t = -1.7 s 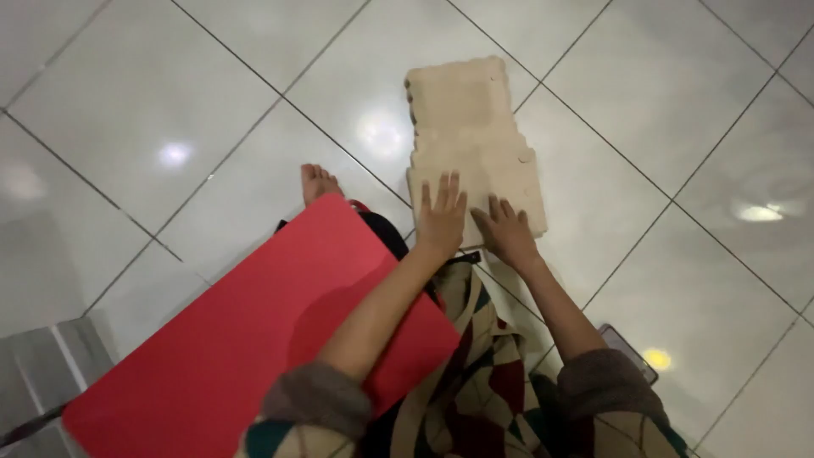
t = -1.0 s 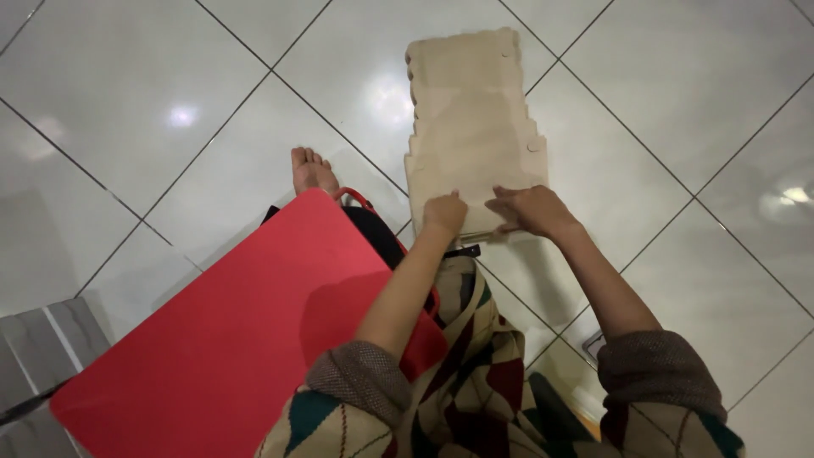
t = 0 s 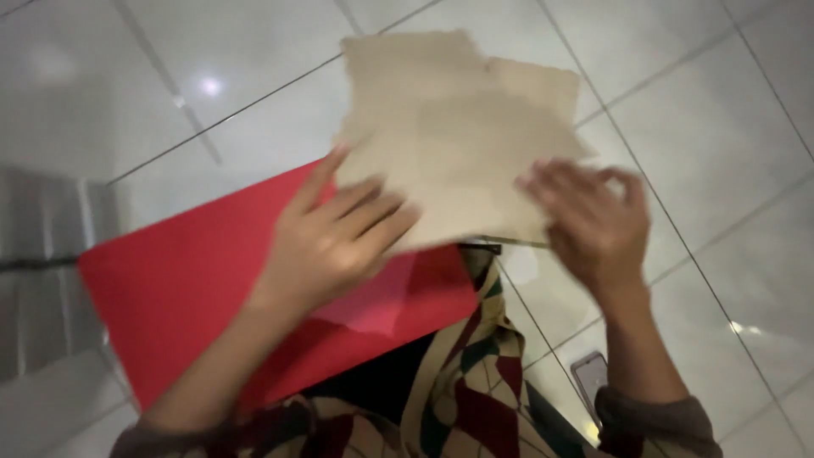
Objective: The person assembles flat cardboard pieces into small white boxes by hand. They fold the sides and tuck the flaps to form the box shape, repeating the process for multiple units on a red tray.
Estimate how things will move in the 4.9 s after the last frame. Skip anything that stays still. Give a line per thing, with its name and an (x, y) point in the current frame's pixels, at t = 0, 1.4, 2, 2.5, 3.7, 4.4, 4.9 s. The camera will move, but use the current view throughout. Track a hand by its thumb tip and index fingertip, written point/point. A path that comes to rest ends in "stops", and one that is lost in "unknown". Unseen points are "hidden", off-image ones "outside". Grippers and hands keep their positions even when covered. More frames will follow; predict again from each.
white and brown cardboard box blank: (452, 146) (346, 219) (328, 241) (326, 257) (345, 251) stops
left hand: (407, 205)/(408, 217) (331, 302)/(313, 261) (284, 335)/(275, 330) (238, 258)/(219, 239) (333, 222)/(324, 189) (299, 235)/(284, 201) (291, 239)/(263, 209)
right hand: (570, 192)/(526, 179) (408, 266)/(428, 235) (423, 317)/(426, 305) (416, 211)/(420, 197) (354, 226)/(347, 175) (384, 223)/(387, 188) (399, 217)/(403, 183)

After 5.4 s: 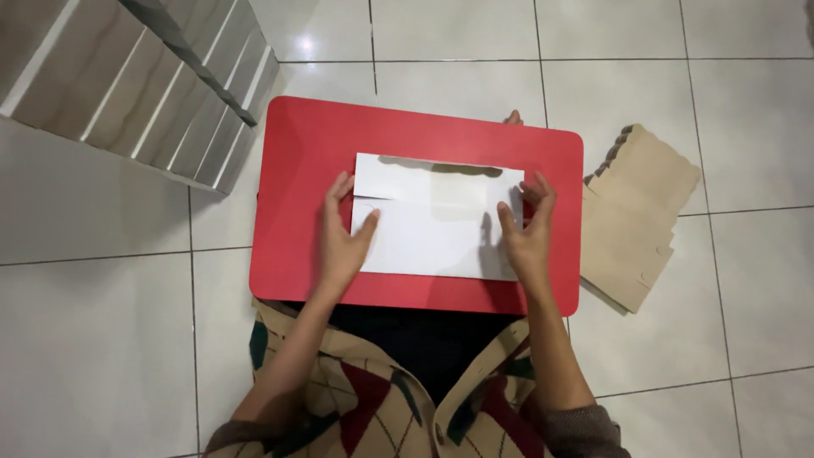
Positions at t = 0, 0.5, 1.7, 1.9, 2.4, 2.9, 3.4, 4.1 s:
white and brown cardboard box blank: (438, 216) (450, 189) (419, 178) (416, 180) (393, 179) (375, 187) (417, 166) (406, 184)
left hand: (376, 215)/(341, 175) (379, 181)/(360, 155) (422, 278)/(412, 264) (427, 262)/(419, 244) (440, 244)/(439, 216) (423, 209)/(431, 189) (465, 180)/(448, 190) (448, 204)/(434, 190)
right hand: (499, 204)/(539, 174) (534, 210)/(544, 186) (502, 193)/(514, 181) (488, 188)/(502, 164) (440, 238)/(457, 227) (465, 236)/(490, 226) (498, 210)/(506, 223) (463, 196)/(465, 204)

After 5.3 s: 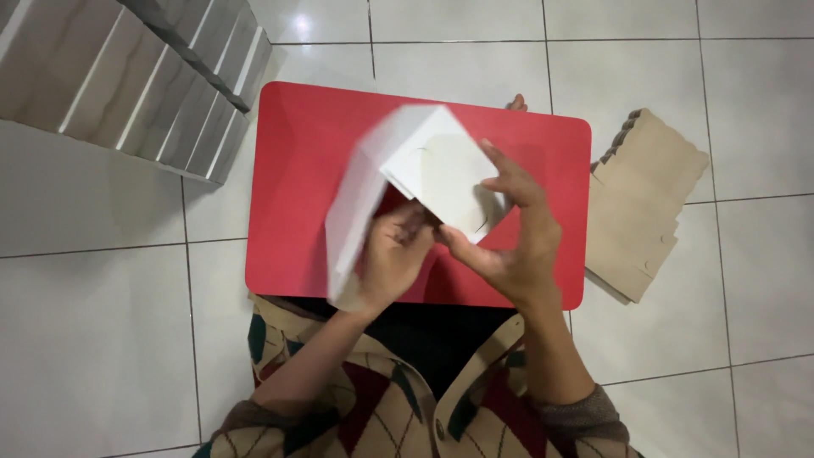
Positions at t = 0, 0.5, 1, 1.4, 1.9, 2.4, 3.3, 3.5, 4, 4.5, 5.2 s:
white and brown cardboard box blank: (413, 184) (418, 171) (426, 162) (424, 161) (422, 152) (414, 182) (412, 165) (411, 170) (407, 164) (395, 157) (393, 159)
left hand: (433, 225)/(447, 205) (439, 202)/(445, 200) (466, 203)/(450, 162) (458, 204)/(450, 181) (408, 154)/(417, 129) (468, 219)/(433, 157) (456, 229)/(446, 207) (441, 214)/(439, 202) (442, 214)/(428, 208) (425, 205)/(425, 209) (421, 210)/(433, 207)
right hand: (438, 222)/(487, 181) (456, 212)/(473, 198) (486, 191)/(488, 190) (476, 196)/(486, 197) (461, 248)/(534, 176) (453, 263)/(537, 180) (491, 220)/(497, 203) (485, 227)/(495, 212) (486, 230)/(493, 224) (448, 227)/(450, 223) (444, 219)/(446, 222)

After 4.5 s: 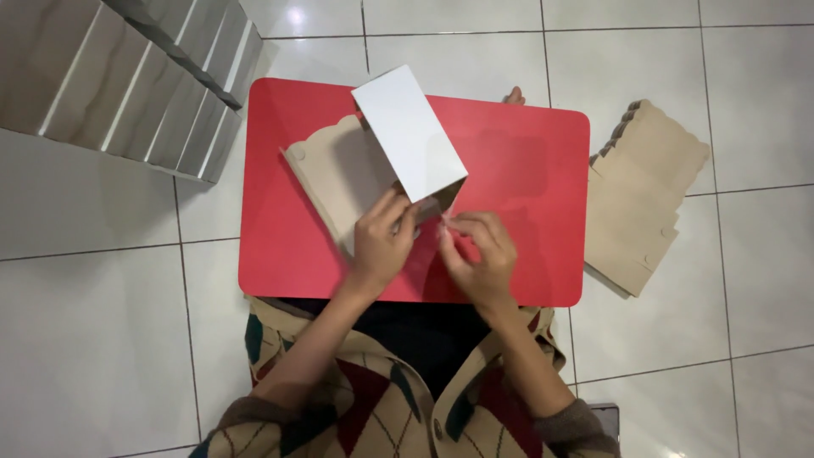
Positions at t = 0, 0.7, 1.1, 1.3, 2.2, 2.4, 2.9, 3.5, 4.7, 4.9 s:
white and brown cardboard box blank: (388, 155) (386, 157) (382, 153) (378, 153) (381, 154) (382, 153) (367, 156) (386, 156) (365, 164) (365, 164)
left hand: (420, 203)/(420, 208) (416, 209)/(428, 206) (421, 203)/(414, 198) (416, 201)/(412, 200) (416, 202)/(409, 199) (418, 202)/(412, 195) (416, 203)/(414, 195) (410, 233)/(412, 193) (397, 214)/(396, 199) (400, 213)/(399, 202)
right hand: (444, 225)/(446, 222) (440, 218)/(441, 221) (435, 217)/(436, 221) (435, 217)/(434, 222) (433, 218)/(434, 221) (431, 217)/(432, 220) (421, 210)/(431, 212) (416, 220)/(447, 207) (416, 214)/(420, 215) (417, 216)/(422, 219)

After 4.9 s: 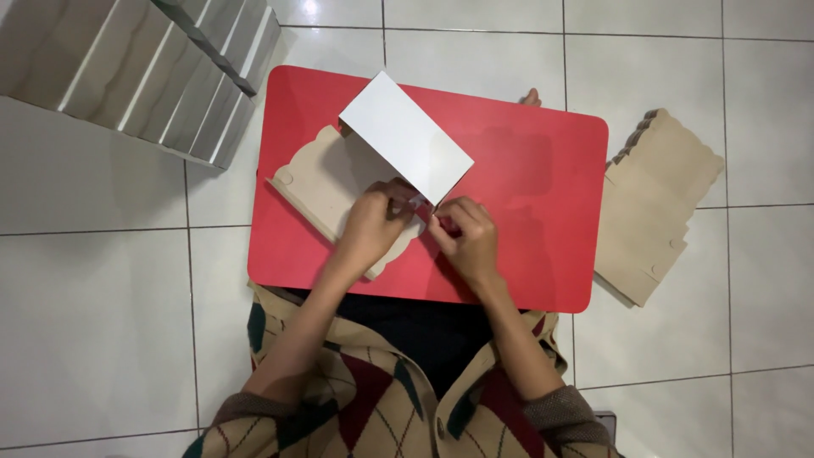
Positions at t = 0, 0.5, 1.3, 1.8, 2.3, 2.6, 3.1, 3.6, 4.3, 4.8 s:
white and brown cardboard box blank: (382, 159) (384, 158) (384, 159) (393, 159) (443, 237) (437, 195) (439, 159) (441, 166) (436, 165) (464, 182)
left hand: (415, 210)/(413, 199) (425, 213)/(420, 206) (421, 234)/(415, 218) (420, 227)/(430, 215) (399, 272)/(398, 277) (365, 202)/(375, 203) (515, 202)/(497, 193) (487, 197)/(486, 190) (483, 215)/(484, 196) (424, 227)/(420, 227)
right hand: (431, 214)/(436, 217) (435, 216)/(438, 219) (420, 218)/(429, 213) (505, 188)/(510, 185) (476, 143)/(491, 94) (514, 122)/(520, 117) (515, 180)/(522, 185) (495, 200)/(504, 205) (474, 201)/(485, 203) (571, 150)/(565, 110)

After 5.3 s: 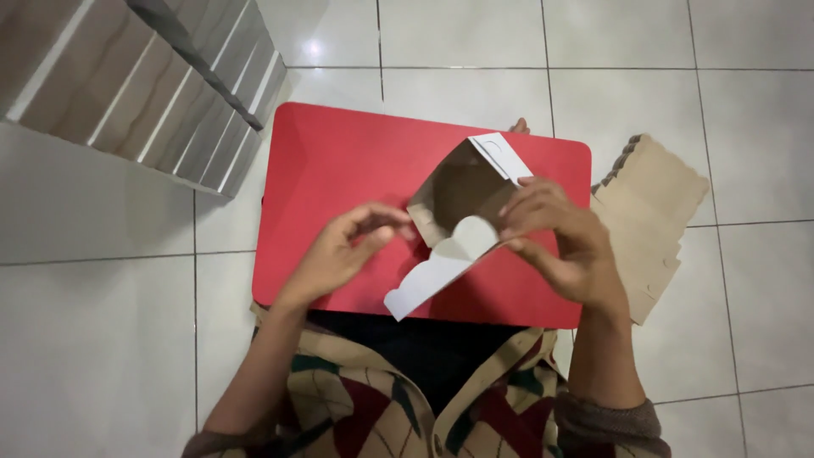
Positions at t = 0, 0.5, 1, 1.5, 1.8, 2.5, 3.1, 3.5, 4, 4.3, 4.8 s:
white and brown cardboard box blank: (464, 214) (468, 222) (462, 212) (461, 216) (461, 216) (453, 224) (414, 180) (394, 180) (397, 195) (392, 200) (391, 200)
left hand: (393, 232)/(409, 217) (444, 265)/(428, 260) (423, 258)/(439, 253) (433, 261)/(452, 250) (438, 260)/(446, 252) (445, 282)/(448, 263) (402, 175)/(394, 137) (328, 151)/(296, 100) (343, 211)/(361, 194) (345, 257)/(352, 208) (346, 256)/(347, 208)
right hand: (502, 244)/(503, 238) (451, 282)/(454, 274) (462, 247)/(459, 253) (447, 252)/(445, 244) (456, 266)/(455, 254) (482, 198)/(477, 172) (481, 200)/(502, 164) (465, 192)/(479, 155) (466, 215)/(453, 209) (437, 249)/(449, 198) (437, 242)/(452, 194)

